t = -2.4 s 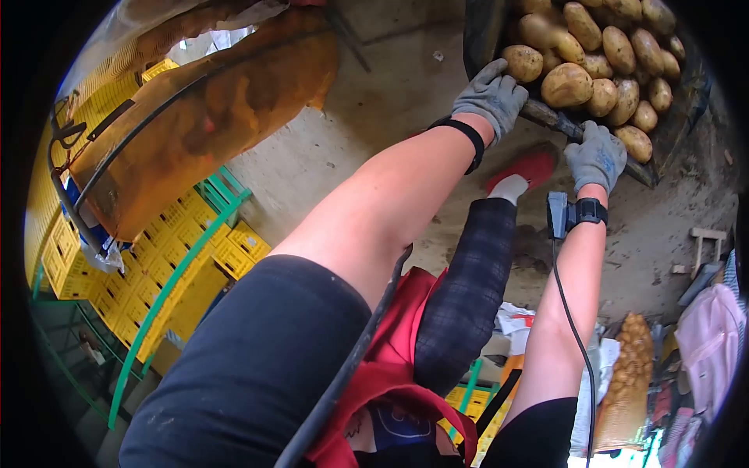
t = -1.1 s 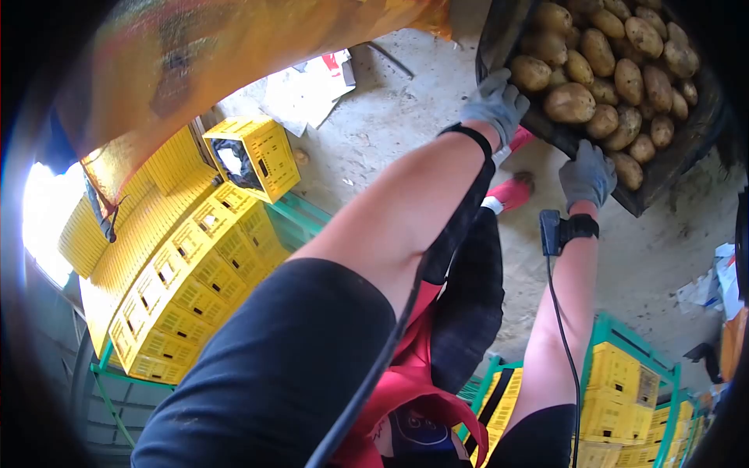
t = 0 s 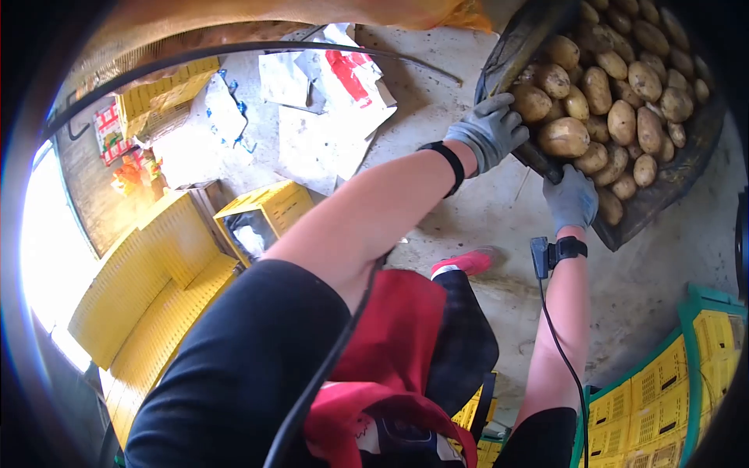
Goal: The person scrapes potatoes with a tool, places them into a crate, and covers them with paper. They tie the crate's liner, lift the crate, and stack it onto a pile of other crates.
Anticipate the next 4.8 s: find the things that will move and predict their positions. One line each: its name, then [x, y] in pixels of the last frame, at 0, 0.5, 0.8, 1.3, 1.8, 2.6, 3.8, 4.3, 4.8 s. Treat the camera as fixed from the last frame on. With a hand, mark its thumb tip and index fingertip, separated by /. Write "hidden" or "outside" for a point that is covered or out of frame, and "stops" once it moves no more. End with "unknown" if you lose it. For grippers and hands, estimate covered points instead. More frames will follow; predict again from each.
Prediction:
yellow crate of potatoes: [603, 111] [620, 90] [622, 90] [627, 88] [600, 113] [598, 98] stops
black plastic crate liner: [538, 160] [536, 158] [539, 146] [518, 141] [464, 151] stops
large potato: [335, 222] [335, 222] [335, 222] [335, 222] [281, 180] [231, 185] [470, 188] [403, 190] hidden
left hand: [510, 140]/[521, 132] [385, 210]/[423, 177] [187, 261]/[181, 242] [333, 229]/[324, 217] [268, 201]/[278, 170] [217, 215]/[223, 165] [436, 209]/[467, 173] [368, 227]/[409, 153] unknown
right hand: [550, 174]/[562, 175] [546, 175]/[564, 177] [549, 169]/[566, 171] [523, 165]/[548, 162] [475, 176]/[495, 175] [474, 182]/[497, 178] [446, 223]/[489, 185] [426, 216]/[450, 177] [476, 193]/[482, 162]

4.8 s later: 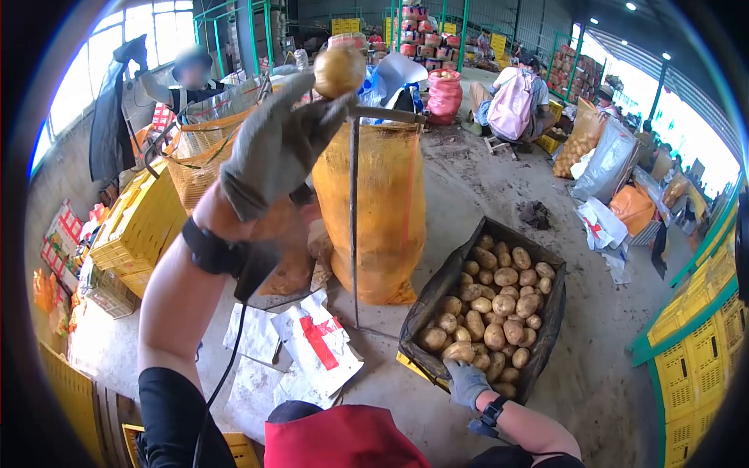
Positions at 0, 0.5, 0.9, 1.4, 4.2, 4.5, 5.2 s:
white paper with red tape cross: [318, 339] [318, 339] [318, 339] [318, 339] [318, 339] [318, 339] [288, 327]
left hand: [303, 81]/[333, 70] [316, 66]/[319, 57] [367, 112]/[366, 108] [337, 117]/[338, 110] [164, 161]/[181, 145] [182, 347]/[193, 335] [262, 349]/[262, 341]

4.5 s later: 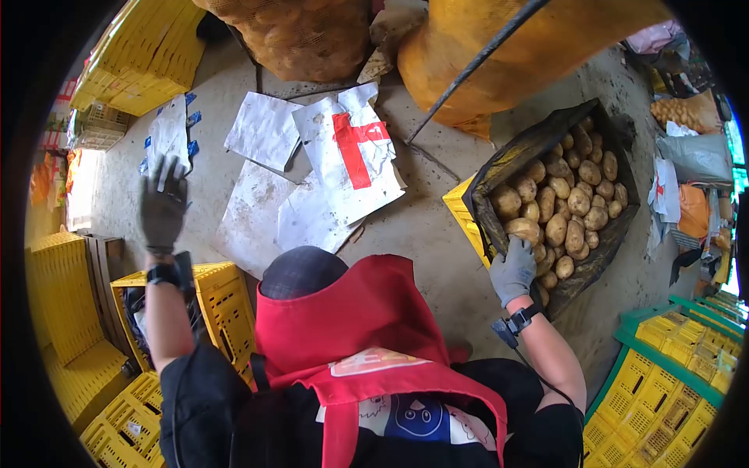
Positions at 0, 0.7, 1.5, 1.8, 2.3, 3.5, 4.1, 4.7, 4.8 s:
white paper with red tape cross: [351, 150] [315, 126] [202, 149] stops
long folded white paper sheet: [264, 131] [264, 131] [268, 130] [247, 129] [205, 151] [251, 132] stops
square stained white paper sheet: [254, 216] [254, 216] [254, 216] [254, 216] [254, 216] [264, 235] [275, 214] [289, 182] [288, 180]
dirty marker pen: hidden [377, 179] [377, 179] [377, 179] [377, 179] [377, 179] [380, 171] [369, 60] [361, 30]
left hand: [154, 179]/[171, 156] [274, 158]/[275, 146] [287, 163]/[263, 152] [242, 162]/[242, 158] [210, 181]/[203, 175] [251, 225]/[226, 210] [244, 214]/[242, 210] [263, 193]/[239, 186] [265, 191]/[244, 183]
right hand: [502, 255]/[510, 237] [502, 253]/[511, 239] [502, 252]/[513, 235] [502, 253]/[511, 237] [504, 253]/[514, 235] [405, 208]/[414, 183] [384, 186]/[398, 172] [370, 66]/[377, 60] [365, 36]/[368, 21]

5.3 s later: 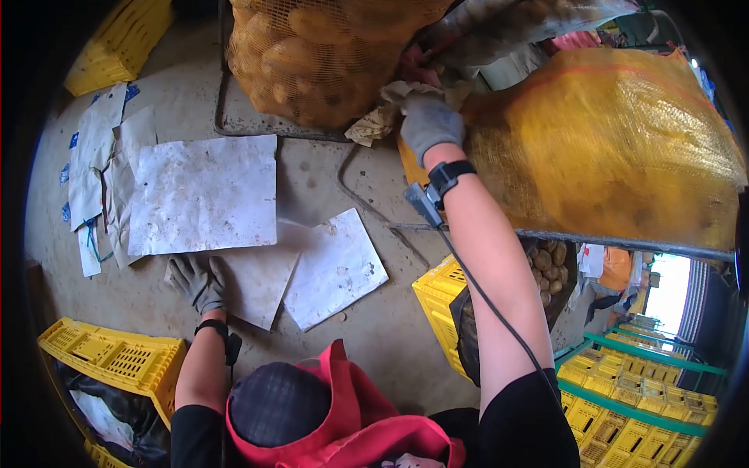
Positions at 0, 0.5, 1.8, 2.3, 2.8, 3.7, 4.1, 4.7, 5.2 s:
square stained white paper sheet: [258, 275] [255, 269] [381, 387] [381, 387] [381, 387] [240, 265] [249, 294] [242, 318] [297, 323]
crumpled dirty white paper: [392, 111] [397, 273] [453, 284] [453, 297] [452, 281] [462, 279] [455, 274] [390, 239] [342, 224]
dirty marker pen: [425, 231] [422, 329] [536, 370] [556, 347] [548, 371] [555, 325] [579, 333] [615, 363] [560, 337]
left hand: [211, 259]/[184, 247] [225, 262]/[189, 243] [480, 315]/[465, 295] [436, 287]/[449, 264] [434, 278]/[437, 270] [271, 299]/[261, 266] [272, 340]/[270, 332] [188, 323]/[222, 299] [267, 349]/[279, 328]
right hand: [411, 110]/[410, 101] [440, 332]/[437, 324] [531, 376]/[542, 362] [543, 350]/[532, 345] [552, 363]/[535, 360] [525, 336]/[517, 314] [528, 355]/[529, 331] [592, 369]/[583, 346] [412, 348]/[415, 318]

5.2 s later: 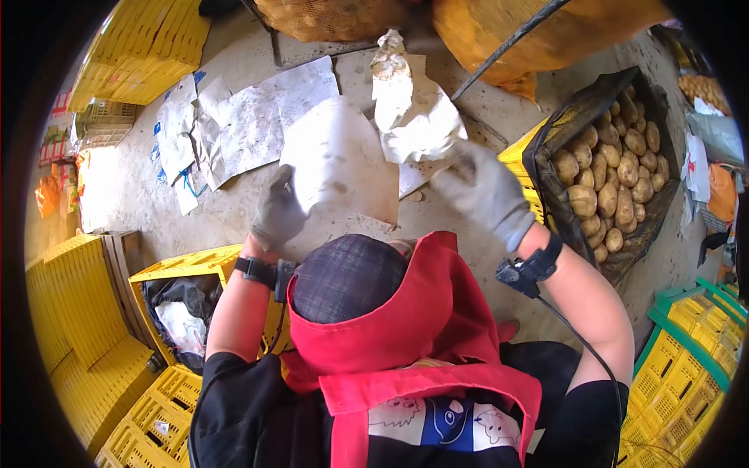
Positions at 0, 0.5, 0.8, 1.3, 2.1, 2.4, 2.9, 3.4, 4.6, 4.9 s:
long folded white paper sheet: [272, 113] [272, 113] [285, 115] [287, 110] [649, 117] [672, 124] [646, 147] stops
square stained white paper sheet: [339, 164] [512, 152] [705, 186] [630, 182] [629, 197] [631, 201] [627, 211] [619, 196] [607, 187] [607, 187]
dirty marker pen: [611, 110] [588, 140] [738, 253] [592, 218] [625, 257] [627, 262] [627, 266] [628, 260] [667, 249] [671, 258]
left hand: [301, 176]/[320, 167] [332, 119]/[332, 104] [292, 155]/[277, 130] [286, 153]/[290, 143] unknown
right hand: [447, 167]/[454, 143] [569, 157]/[565, 152] [724, 230]/[728, 227] [598, 224]/[604, 212] [626, 261]/[635, 252] [627, 264]/[637, 256] [626, 265]/[638, 253] [630, 261]/[636, 256] [665, 244]/[655, 239] [686, 255]/[666, 244]

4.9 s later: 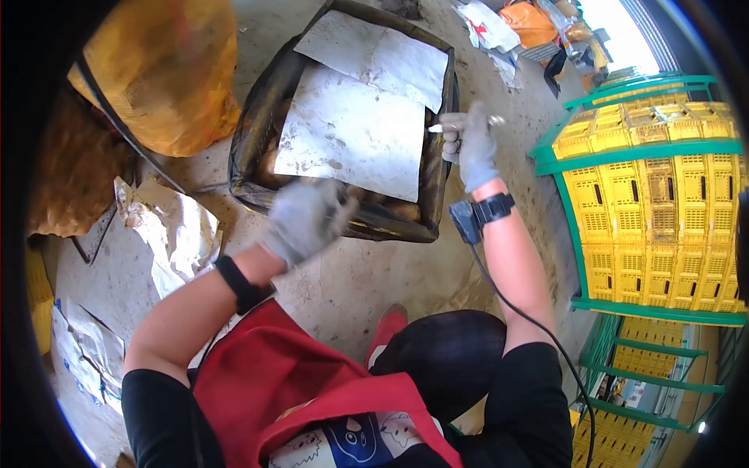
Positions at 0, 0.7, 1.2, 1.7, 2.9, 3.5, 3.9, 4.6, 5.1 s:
black plastic crate liner: [369, 220] [369, 220] [369, 220] [369, 220] [369, 220] [369, 220] [339, 213] [373, 195] [372, 201]
dirty marker pen: [466, 124] [404, 106] [404, 105] [392, 115] [333, 193] hidden hidden hidden hidden
left hand: [349, 209]/[340, 203] [309, 170]/[304, 160] [308, 171]/[303, 160] [308, 172]/[299, 165] [292, 216]/[279, 207] [135, 185]/[127, 183] [230, 180]/[239, 183] [307, 189]/[325, 165] [327, 225]/[336, 221]
right hand: [482, 102]/[448, 117] [383, 100]/[378, 103] [383, 101]/[378, 111] [381, 106]/[372, 122] [304, 194]/[298, 207] [451, 190]/[445, 202] [444, 214]/[432, 215] [494, 158]/[485, 155] [346, 254]/[361, 232]

